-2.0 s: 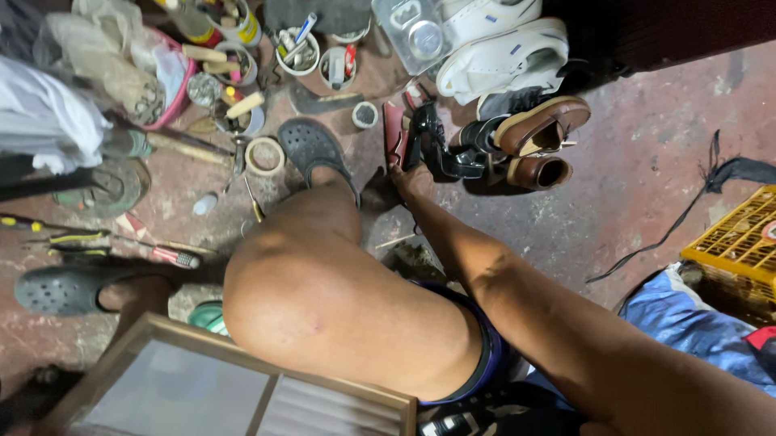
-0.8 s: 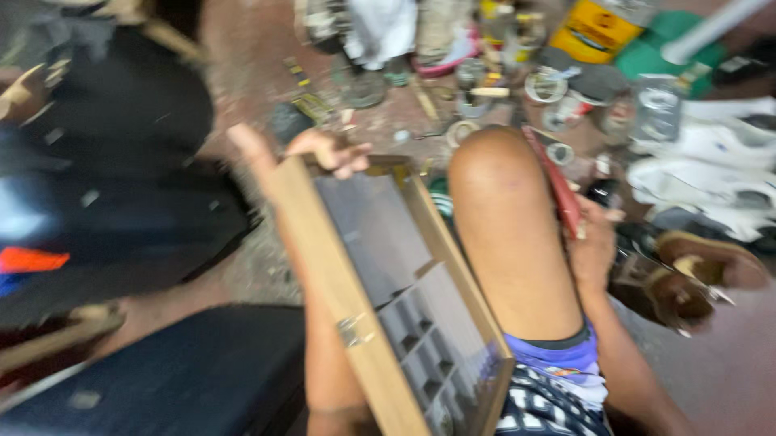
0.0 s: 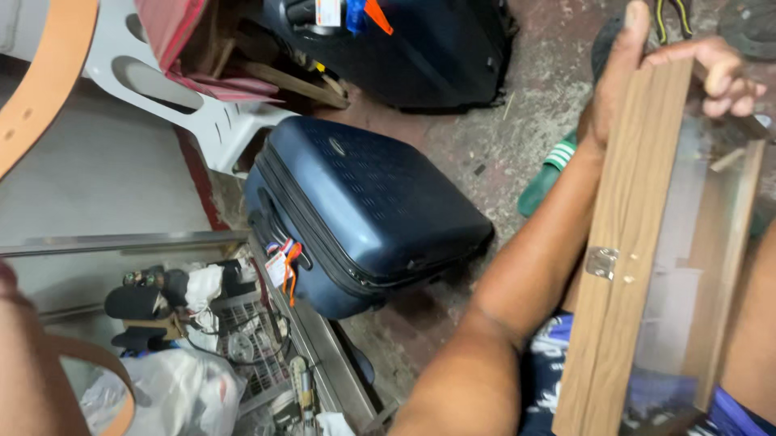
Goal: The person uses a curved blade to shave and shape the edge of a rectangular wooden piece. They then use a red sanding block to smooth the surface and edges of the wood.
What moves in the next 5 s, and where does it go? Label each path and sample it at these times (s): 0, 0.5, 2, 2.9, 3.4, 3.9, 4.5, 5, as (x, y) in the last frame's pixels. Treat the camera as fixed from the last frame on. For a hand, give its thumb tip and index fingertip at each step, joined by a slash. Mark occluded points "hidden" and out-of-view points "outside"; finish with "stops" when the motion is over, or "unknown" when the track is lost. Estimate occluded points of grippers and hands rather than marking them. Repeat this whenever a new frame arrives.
wooden box with glass lid and metal latch: (655, 254) (634, 274) (741, 318) (750, 318) (738, 315) (708, 305) (707, 298) (661, 253)
left hand: outside/(746, 76) (627, 1)/(766, 36) outside outside outside outside outside outside

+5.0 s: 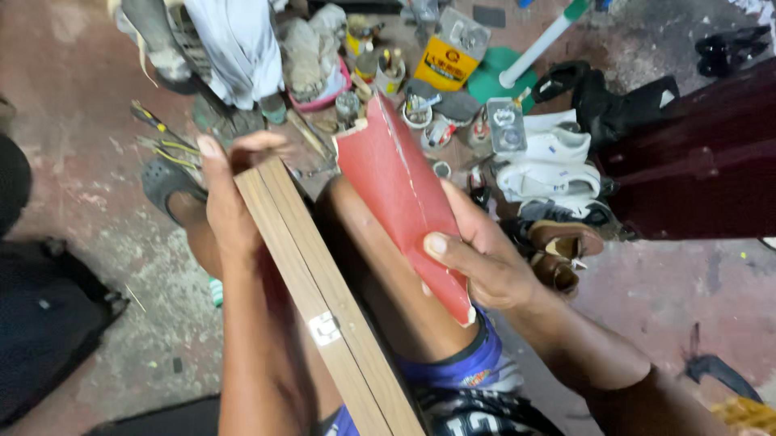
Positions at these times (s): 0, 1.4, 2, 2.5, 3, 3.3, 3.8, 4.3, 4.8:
wooden box with glass lid and metal latch: (327, 309) (360, 372) (360, 372) (360, 372) (360, 372) (360, 372) (375, 318) (381, 305) (380, 305)
large torn red sandpaper sheet: (400, 200) (540, 101) (405, 174) (377, 178) (338, 177) (361, 213) (404, 217) (402, 233) (394, 238)
left hand: (194, 144)/(268, 144) (377, 148)/(359, 129) (356, 199)/(336, 137) (348, 199)/(337, 190) (338, 207)/(324, 194) (305, 252)/(289, 216) (328, 265)/(317, 181) (335, 249)/(283, 187) (335, 247)/(268, 193)
right hand: (435, 242)/(409, 182) (668, 143)/(462, 55) (408, 221)/(393, 188) (398, 218)/(377, 193) (379, 216)/(367, 209) (401, 257)/(386, 238) (428, 255)/(439, 254) (433, 274)/(467, 273) (434, 285)/(451, 266)

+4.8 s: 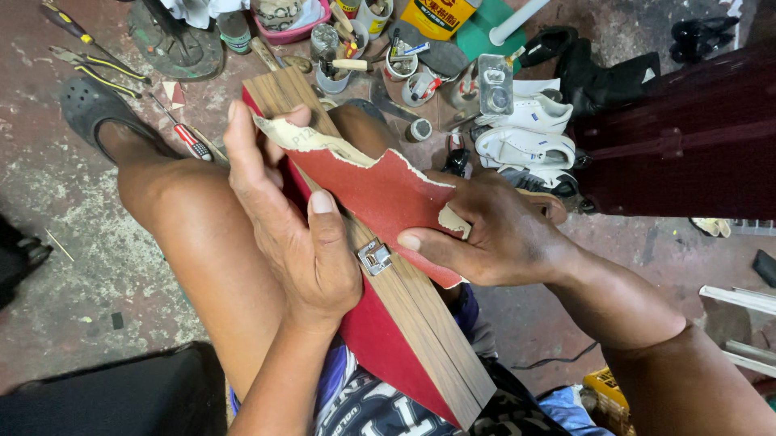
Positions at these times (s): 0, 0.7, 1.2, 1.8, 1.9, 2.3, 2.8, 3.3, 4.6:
wooden box with glass lid and metal latch: (373, 264) (375, 264) (372, 264) (365, 262) (365, 264) (370, 263) (347, 261) (308, 282) (312, 286)
large torn red sandpaper sheet: (376, 194) (381, 203) (381, 206) (386, 180) (375, 196) (371, 205) (445, 114) (420, 149) (278, 192)
left hand: (320, 196)/(236, 125) (315, 200)/(228, 126) (308, 205)/(223, 125) (299, 212)/(221, 126) (299, 213)/(223, 127) (299, 210)/(216, 125) (289, 228)/(230, 126) (369, 319)/(281, 206) (294, 283)/(237, 216)
right hand: (417, 245)/(434, 227) (407, 248)/(403, 210) (402, 252)/(391, 202) (412, 240)/(457, 233) (415, 245)/(428, 219) (395, 250)/(390, 205) (447, 198)/(440, 190) (441, 211)/(417, 196) (353, 232)/(311, 182)

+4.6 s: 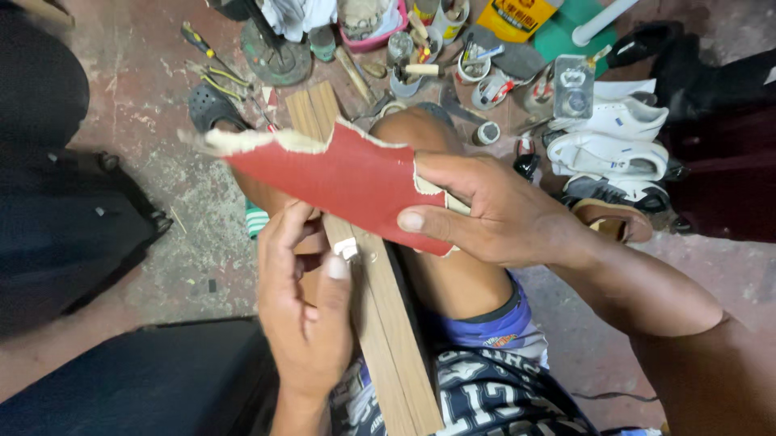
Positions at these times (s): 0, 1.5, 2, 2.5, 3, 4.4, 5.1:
wooden box with glass lid and metal latch: (366, 266) (369, 233) (367, 253) (369, 266) (366, 259) (366, 259) (340, 263)
large torn red sandpaper sheet: (346, 182) (503, 149) (477, 221) (482, 254) (406, 157) (477, 106) (511, 134)
left hand: (351, 262)/(311, 200) (467, 190)/(452, 146) (361, 254)/(336, 203) (414, 249)/(389, 204) (332, 179)/(291, 139) (400, 161)/(385, 128) (244, 122)/(255, 87)
right hand: (407, 222)/(374, 176) (483, 171)/(485, 137) (438, 238)/(445, 215) (430, 214)/(415, 216) (462, 193)/(444, 139) (573, 137)/outside (509, 123)/(493, 116)

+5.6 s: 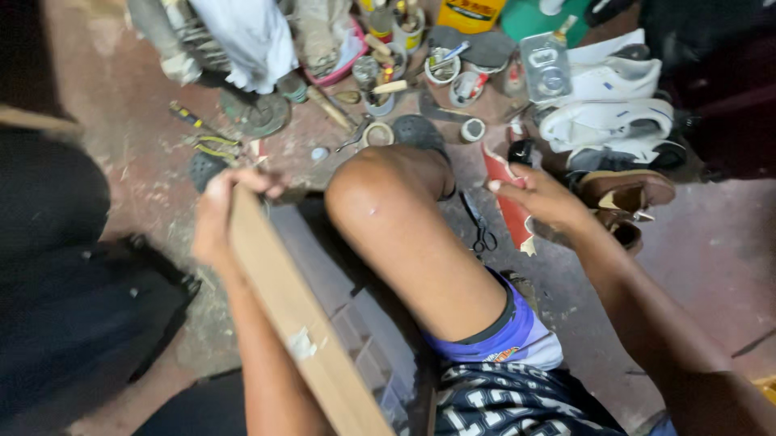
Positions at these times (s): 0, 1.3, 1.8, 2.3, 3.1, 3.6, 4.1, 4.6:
wooden box with glass lid and metal latch: (333, 321) (240, 357) (244, 381) (264, 324) (369, 315) (354, 323) (346, 318) (360, 323)
large torn red sandpaper sheet: (509, 200) (338, 119) (343, 144) (320, 137) (320, 137) (320, 137) (320, 137) hidden
small red sandpaper scrap: (257, 148) (257, 148) (265, 140) (275, 131) (532, 181) (468, 202) (445, 224) (449, 202)
left hand: (212, 190)/(257, 187) (6, 410)/(53, 400) outside/(63, 430) (82, 322)/(126, 326) (260, 134)/(321, 147) (226, 179)/(286, 182) (233, 172)/(298, 178) (240, 162)/(309, 171)
right hand: (485, 180)/(498, 159) (280, 167)/(265, 154) (262, 164)/(260, 161) (257, 141)/(246, 135) (512, 185)/(504, 190) (488, 200)/(460, 192) (448, 218)/(442, 206) (456, 224)/(444, 189)

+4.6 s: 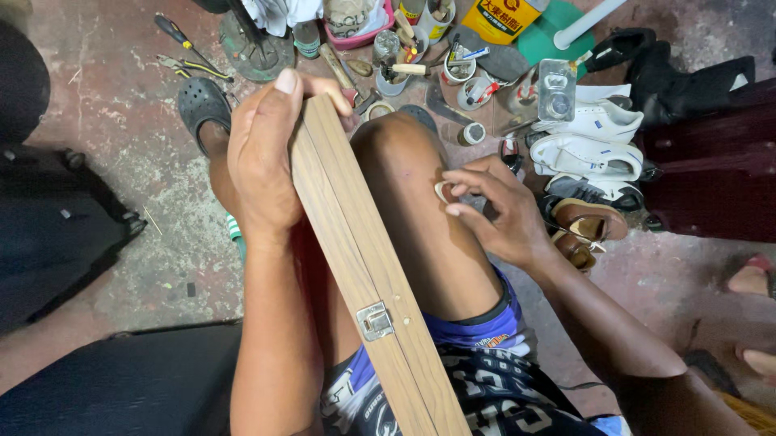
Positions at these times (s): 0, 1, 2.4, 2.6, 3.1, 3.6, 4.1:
wooden box with glass lid and metal latch: (370, 279) (422, 260) (450, 252) (444, 250) (423, 254) stops
small red sandpaper scrap: (446, 191) (481, 250) (481, 229) (474, 226) (450, 234) (447, 236) (448, 230)
left hand: (280, 77)/(340, 114) (347, 51)/(343, 104) (377, 32)/(368, 96) (370, 34)/(366, 90) (343, 42)/(355, 85) (335, 43)/(342, 91) (338, 41)/(349, 86)
right hand: (451, 213)/(449, 176) (487, 254)/(490, 245) (493, 238)/(496, 228) (490, 239)/(492, 229) (461, 249)/(461, 241) (455, 250)/(456, 241) (456, 244)/(460, 233)

